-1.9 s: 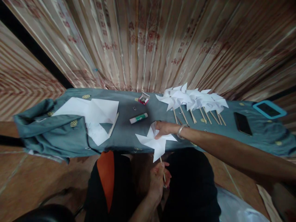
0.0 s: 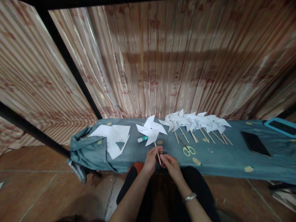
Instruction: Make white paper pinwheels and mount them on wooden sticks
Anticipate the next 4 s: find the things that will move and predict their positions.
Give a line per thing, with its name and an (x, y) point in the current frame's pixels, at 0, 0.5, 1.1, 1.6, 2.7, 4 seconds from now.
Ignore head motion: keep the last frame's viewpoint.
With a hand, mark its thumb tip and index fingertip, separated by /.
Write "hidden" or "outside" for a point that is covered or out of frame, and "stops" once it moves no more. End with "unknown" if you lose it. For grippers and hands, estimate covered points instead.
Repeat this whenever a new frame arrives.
white paper pinwheel on a wooden stick: (152, 129) (158, 127) (153, 129) (164, 137) (164, 135) (164, 134)
left hand: (159, 147)/(162, 148) (160, 146)/(162, 146) (158, 148)/(157, 147) (163, 157)/(161, 156) (165, 156)/(164, 154) (165, 155)/(163, 153)
right hand: (160, 155)/(159, 162) (159, 152)/(159, 159) (160, 152)/(160, 158) (176, 143)/(175, 145) (166, 147)/(167, 151) (168, 146)/(168, 150)

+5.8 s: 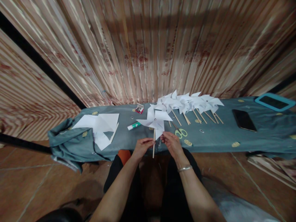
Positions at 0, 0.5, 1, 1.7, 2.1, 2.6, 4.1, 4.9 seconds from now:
right hand: (163, 132)/(163, 134) (156, 135)/(157, 140) (177, 127)/(176, 128) (166, 131)/(166, 134) (159, 134)/(160, 140) (157, 133)/(159, 139) (166, 131)/(166, 134) (159, 134)/(160, 139)

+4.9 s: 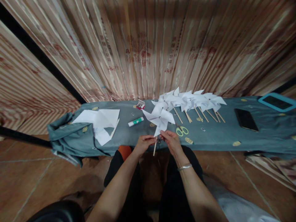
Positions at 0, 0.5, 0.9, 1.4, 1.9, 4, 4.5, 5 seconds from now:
white paper pinwheel on a wooden stick: (160, 118) (159, 118) (150, 113) (157, 105) (159, 103) (161, 106) stops
black smartphone: (246, 120) (246, 120) (246, 120) (246, 120) (246, 120) hidden hidden (209, 172)
left hand: (160, 140)/(158, 138) (158, 139)/(158, 137) (154, 134)/(153, 133) (155, 134)/(153, 131) (157, 135)/(156, 133) (158, 146)/(161, 142) (157, 147)/(161, 142) (170, 166)/(173, 158)
right hand: (160, 131)/(161, 136) (157, 131)/(158, 138) (150, 141)/(151, 145) (156, 130)/(158, 137) (162, 120)/(164, 125) unknown

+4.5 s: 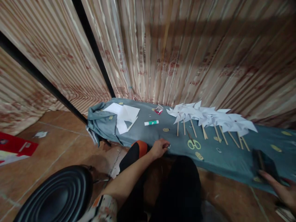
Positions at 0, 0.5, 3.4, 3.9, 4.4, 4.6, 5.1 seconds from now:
black smartphone: hidden (212, 189) (152, 175) stops
left hand: (165, 150)/(170, 147) (174, 169)/(178, 164) unknown

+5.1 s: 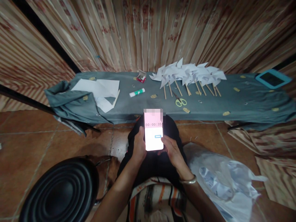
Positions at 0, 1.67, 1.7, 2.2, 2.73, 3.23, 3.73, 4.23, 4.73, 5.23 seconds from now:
right hand: (160, 137)/(155, 141) (163, 135)/(160, 139) (164, 133)/(160, 135) (162, 125)/(156, 121) (162, 125)/(157, 122) (161, 125)/(156, 122) (163, 134)/(156, 131) stops

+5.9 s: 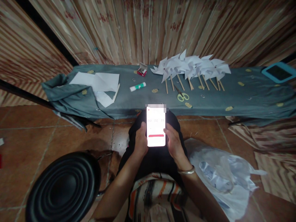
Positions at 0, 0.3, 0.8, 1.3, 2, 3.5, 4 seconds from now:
black smartphone: (156, 126) (155, 126) (155, 125) (157, 125) (158, 125) (161, 113) (160, 114)
right hand: (163, 129)/(158, 126) (163, 129)/(158, 125) (164, 132)/(158, 126) (163, 131)/(158, 124) (170, 130)/(156, 137) (164, 121)/(158, 121) (162, 122)/(157, 123)

